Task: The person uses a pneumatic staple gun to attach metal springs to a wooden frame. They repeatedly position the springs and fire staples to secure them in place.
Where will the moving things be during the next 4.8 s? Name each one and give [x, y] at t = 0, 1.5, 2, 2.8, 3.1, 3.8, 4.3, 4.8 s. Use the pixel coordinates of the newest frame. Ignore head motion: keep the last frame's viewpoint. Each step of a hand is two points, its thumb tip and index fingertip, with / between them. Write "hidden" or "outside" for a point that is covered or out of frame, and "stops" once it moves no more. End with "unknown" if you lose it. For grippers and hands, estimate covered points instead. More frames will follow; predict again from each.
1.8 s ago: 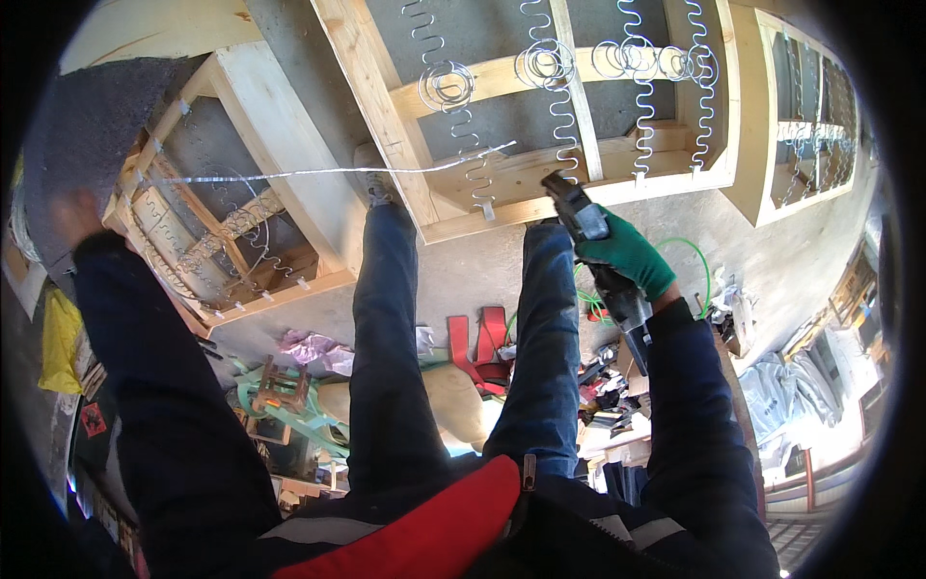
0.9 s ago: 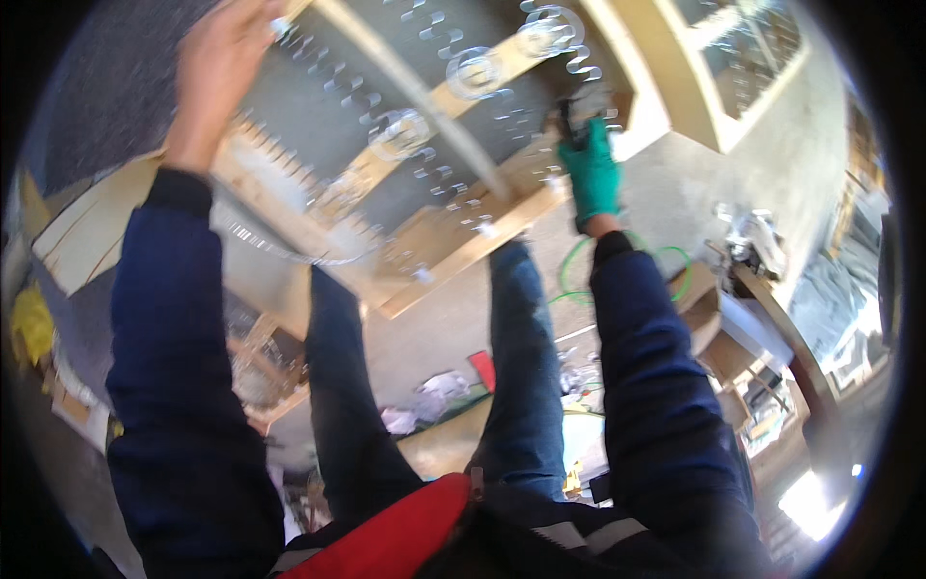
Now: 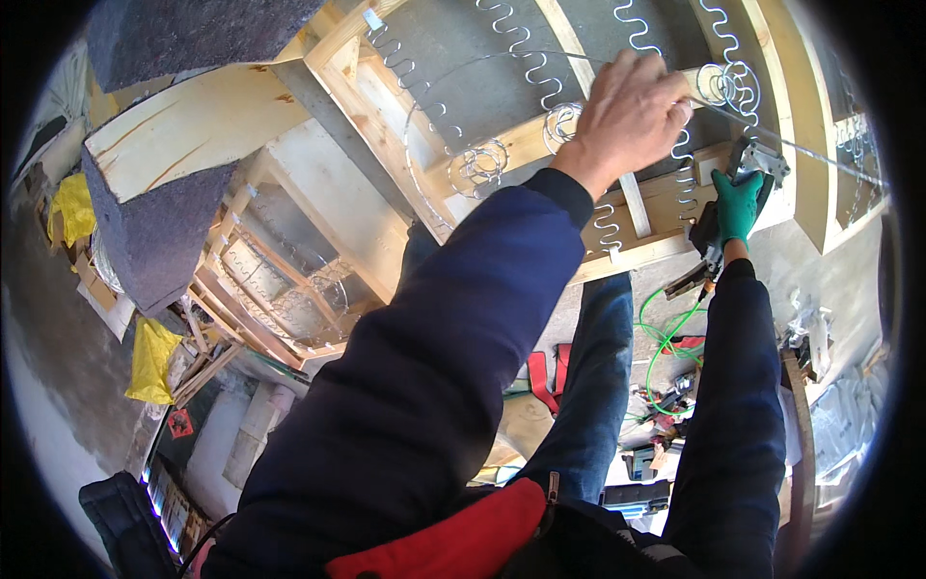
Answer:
black pneumatic staple gun: [731, 203] [732, 205] [732, 208] [733, 224] [745, 264] [461, 223] [462, 199] [464, 190]
long bent metal wire: [608, 62] [578, 59] [502, 52] [493, 48] [489, 46] [482, 44] [503, 40] [526, 47]
left hand: [684, 106]/[679, 98] [442, 88]/[449, 78] [443, 87]/[446, 82] [437, 85]/[434, 82] [439, 84]/[435, 82] [439, 78]/[446, 70] [451, 76]/[464, 65] [457, 79]/[472, 73]
right hand: [717, 171]/[757, 170] [727, 115]/[705, 96] [747, 175]/[759, 172] [745, 174]/[755, 174] [773, 238]/[770, 217] [429, 235]/[444, 195] [418, 176]/[440, 150] [416, 172]/[435, 145]

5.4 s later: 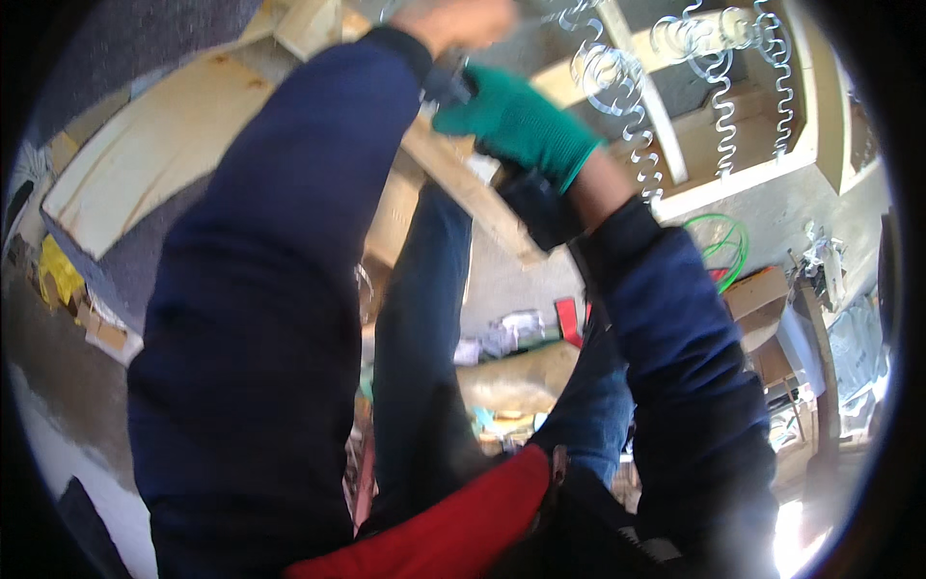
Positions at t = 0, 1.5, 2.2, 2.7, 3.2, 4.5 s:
black pneumatic staple gun: [518, 177] [506, 180] [487, 155] [473, 155] [543, 125] [505, 142]
long bent metal wire: [550, 17] [603, 16] outside outside outside outside
left hand: [490, 36]/[493, 37] [492, 36]/[493, 37] [487, 34]/[482, 33] [478, 24]/[476, 15] [432, 290]/[435, 286] [486, 153]/[500, 154]
right hand: [433, 124]/[444, 102] [427, 134]/[458, 103] [446, 160]/[460, 116] [418, 167]/[442, 120] [487, 76]/[485, 70] [498, 108]/[501, 95]

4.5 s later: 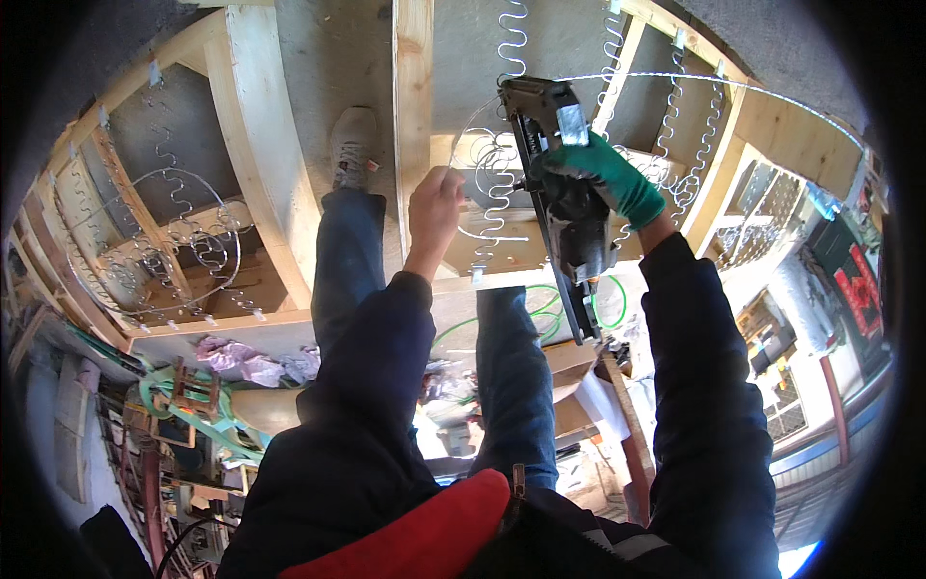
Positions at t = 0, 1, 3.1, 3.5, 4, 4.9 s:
black pneumatic staple gun: [561, 188] [562, 189] [645, 247] [637, 211] [627, 201] [628, 200]
long bent metal wire: [600, 77] [611, 78] [683, 122] [668, 117] [671, 119] [676, 123]
left hand: [451, 176]/[459, 182] [451, 167]/[457, 178] [549, 121]/[577, 93] [553, 121]/[573, 94] [548, 119]/[579, 84] [556, 121]/[584, 96]
right hand: [549, 157]/[540, 145] [550, 141]/[537, 146] [642, 233]/[635, 214] [644, 180]/[626, 169] [633, 163]/[613, 156] [638, 140]/[616, 140]

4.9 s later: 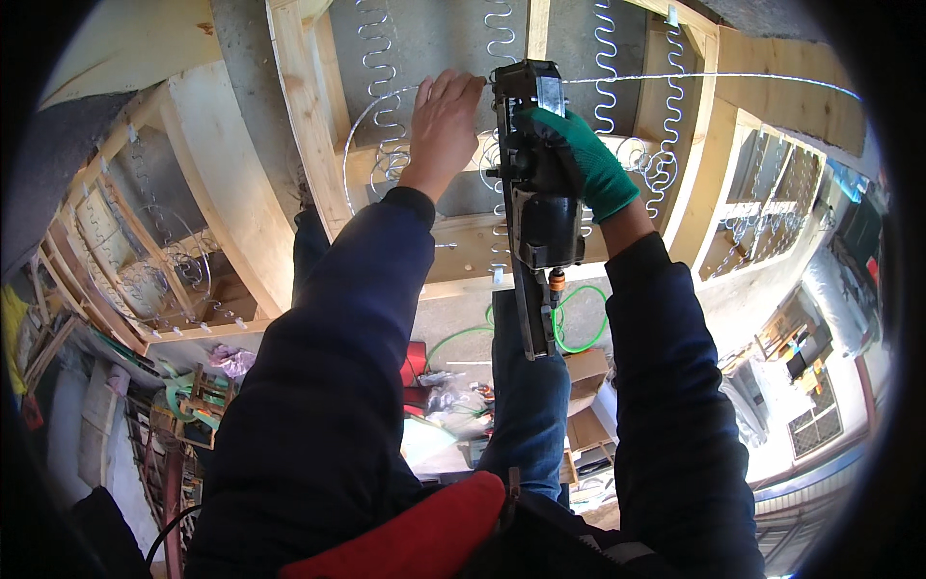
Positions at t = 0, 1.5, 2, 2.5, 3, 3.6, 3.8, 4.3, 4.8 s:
black pneumatic staple gun: [535, 185] [642, 233] [634, 194] [633, 189] [635, 186] [599, 198] [593, 253] [669, 364] [681, 421]
long bent metal wire: [593, 81] [617, 89] [636, 86] [659, 92] [627, 82] stops
left hand: [457, 114]/[483, 80] [547, 111]/[574, 83] [538, 108]/[566, 64] [545, 112]/[575, 78] [522, 169]/[541, 151] [421, 284]/[426, 278] [408, 276]/[409, 271] [384, 362]/[384, 349] [565, 340]/[559, 327]
right hand: [527, 111]/[512, 119] [637, 210]/[626, 193] [627, 134]/[610, 126] [641, 120]/[613, 119] [630, 114]/[612, 121] [572, 179]/[568, 161] [575, 231]/[570, 207] [669, 352]/[667, 331] [690, 396]/[691, 387]

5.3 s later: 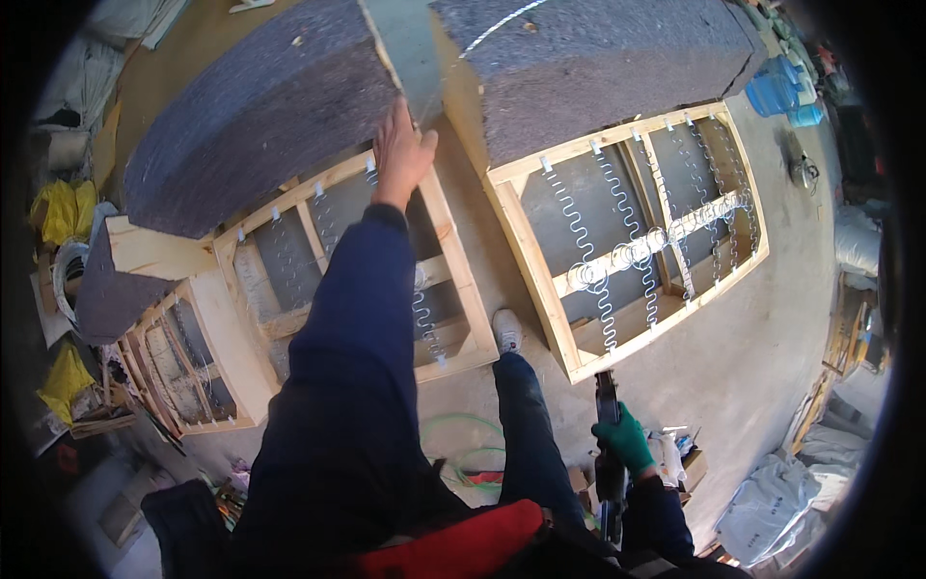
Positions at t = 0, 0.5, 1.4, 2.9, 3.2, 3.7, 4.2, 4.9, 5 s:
black pneumatic staple gun: [609, 449] [627, 446] [514, 389] [420, 278] [419, 273] [420, 273] [418, 274] [424, 271] [426, 267]
long bent metal wire: [420, 123] [260, 102] [499, 275] [563, 286] [559, 309] [550, 277] [555, 292] stops
left hand: [425, 126]/[406, 103] outside [401, 414]/[407, 412] [473, 358]/[484, 359] [468, 360]/[479, 362] [464, 371]/[476, 373] [490, 404]/[494, 404] stops
right hand: [598, 427]/[604, 417] [615, 431]/[617, 422] [494, 380]/[502, 365] [393, 238]/[396, 248] [390, 229]/[392, 238] [390, 222]/[391, 232] [386, 217]/[385, 228] [389, 212]/[388, 219] [389, 210]/[389, 218]

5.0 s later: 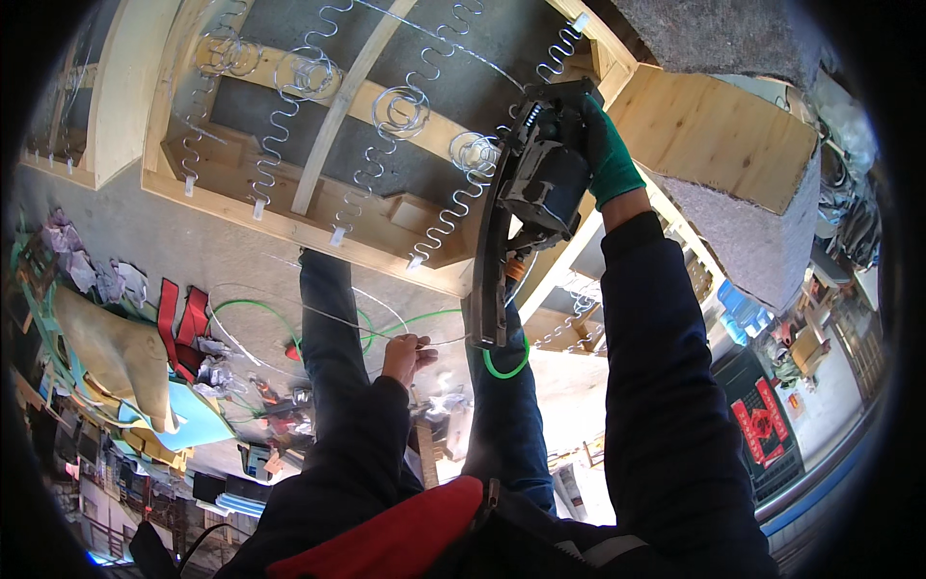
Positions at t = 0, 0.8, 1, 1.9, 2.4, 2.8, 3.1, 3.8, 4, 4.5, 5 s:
black pneumatic staple gun: [535, 185] [536, 187] [539, 195] [558, 310] [504, 305] [484, 317] [487, 308] [491, 307] [508, 314] [491, 323] [477, 321]
long bent metal wire: [530, 268] [549, 269] [494, 317] [455, 226] [423, 221] [432, 215] [430, 235] [448, 228] [449, 209] stops
left hand: [415, 338]/[422, 340] [429, 316]/[436, 321] [436, 308]/[443, 314] [278, 194]/[283, 197] [296, 151]/[300, 156] [302, 118]/[306, 128] [311, 211]/[319, 226] [415, 242]/[430, 229] [400, 207]/[417, 200] [407, 205]/[421, 205] [409, 205]/[428, 204]
right hand: [575, 96]/[555, 94] [569, 91]/[548, 93] [548, 111]/[525, 114] [579, 275]/[558, 275] [509, 257]/[500, 256] [501, 255]/[490, 257] [509, 260]/[496, 258] [521, 258]/[506, 260] [525, 283]/[513, 276] [484, 304]/[482, 288] [479, 286]/[470, 280]

